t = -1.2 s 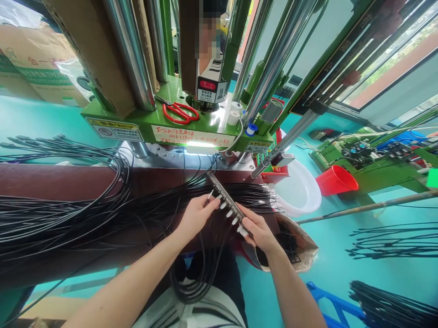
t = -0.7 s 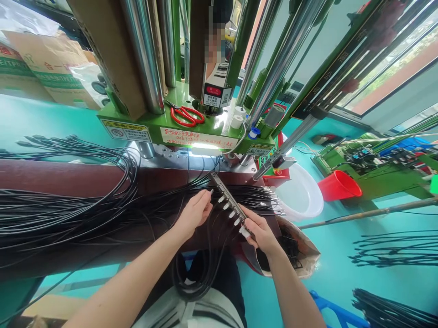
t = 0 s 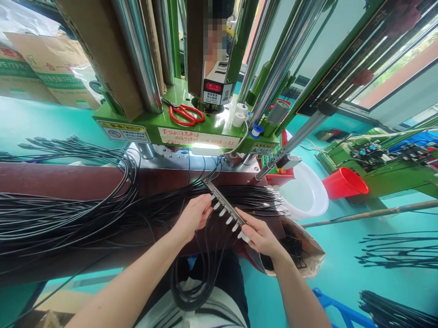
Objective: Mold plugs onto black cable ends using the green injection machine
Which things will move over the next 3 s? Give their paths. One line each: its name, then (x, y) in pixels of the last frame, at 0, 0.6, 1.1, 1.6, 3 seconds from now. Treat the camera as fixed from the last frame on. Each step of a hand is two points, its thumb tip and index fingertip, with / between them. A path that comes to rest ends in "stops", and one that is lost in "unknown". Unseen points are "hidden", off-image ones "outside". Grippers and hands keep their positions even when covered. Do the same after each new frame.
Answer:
metal connector jig bar: (227, 205) (239, 202) (214, 178) stops
bunch of black cables: (204, 272) (219, 254) (219, 218) (217, 214) (217, 214)
left hand: (213, 195)/(204, 209) (218, 213)/(219, 205) (184, 189)/(187, 190) (192, 164)/(189, 174) (195, 170)/(193, 175)
right hand: (243, 225)/(235, 209) (256, 222)/(249, 209) (234, 180)/(223, 179) (232, 171)/(225, 171) (232, 172)/(225, 173)

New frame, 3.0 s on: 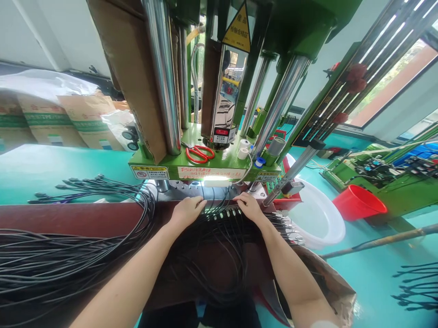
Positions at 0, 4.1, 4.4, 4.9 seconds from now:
bunch of black cables: (227, 246) hidden hidden (216, 192)
bunch of black cables with molded plugs: (216, 199) (228, 203) (220, 234) (73, 181)
left hand: (206, 201)/(203, 205) (230, 185)/(233, 186) (228, 218)/(230, 226) (74, 161)/(68, 166)

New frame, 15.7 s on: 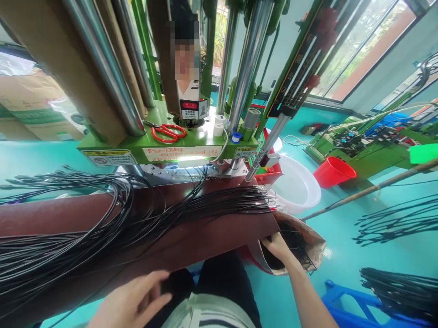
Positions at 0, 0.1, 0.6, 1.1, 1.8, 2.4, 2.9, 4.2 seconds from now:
bunch of black cables: hidden hidden hidden (212, 208) (231, 265) (249, 239) (243, 239) (259, 224)
left hand: (174, 282)/(175, 263) (191, 257)/(192, 238) (207, 205)/(211, 208) (210, 212)/(211, 215) unknown
right hand: (263, 236)/(260, 223) (263, 236)/(259, 224) (271, 249)/(264, 234) (249, 213)/(242, 206) (233, 244)/(220, 246) (265, 216)/(257, 216) (268, 206)/(260, 200) (282, 182)/(266, 175)

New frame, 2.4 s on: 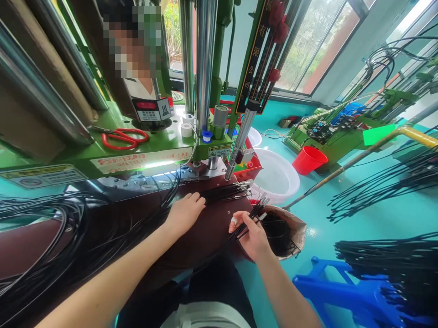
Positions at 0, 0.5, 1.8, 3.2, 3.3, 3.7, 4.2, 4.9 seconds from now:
metal connector jig bar: hidden hidden hidden (205, 194) (209, 198) (217, 197) (212, 195) (213, 194)
bunch of black cables: (229, 240) (222, 241) (235, 223) (190, 264) (196, 270) (204, 270) (203, 271) (201, 273)
left hand: (202, 204)/(199, 206) (203, 249)/(199, 261) (253, 211)/(250, 219) (203, 217)/(204, 223) (212, 219)/(211, 224) (227, 220)/(219, 225) (225, 221)/(219, 226) (218, 212)/(215, 220)
right hand: (244, 213)/(236, 214) (245, 202)/(236, 197) (253, 177)/(238, 172) (221, 206)/(217, 207) (222, 210)/(217, 207) (228, 207)/(221, 200) (225, 212)/(219, 202) (226, 210)/(220, 203)

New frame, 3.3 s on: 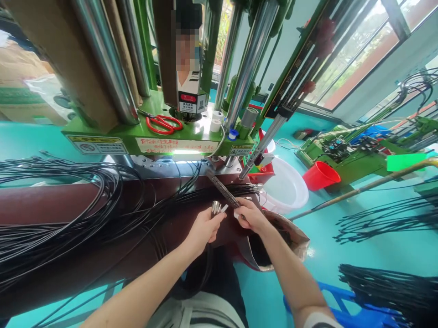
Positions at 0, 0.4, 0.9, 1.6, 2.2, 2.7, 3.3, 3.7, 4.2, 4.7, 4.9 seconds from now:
bunch of black cables: (207, 255) (214, 257) (212, 258) (211, 259) (209, 261) (206, 259) stops
left hand: (227, 212)/(224, 216) (241, 216)/(232, 220) (238, 217)/(230, 221) (233, 207)/(228, 213) (231, 208)/(227, 213) (214, 198)/(213, 203) (226, 206)/(220, 212) (212, 196)/(210, 203) (219, 198)/(216, 208) stops

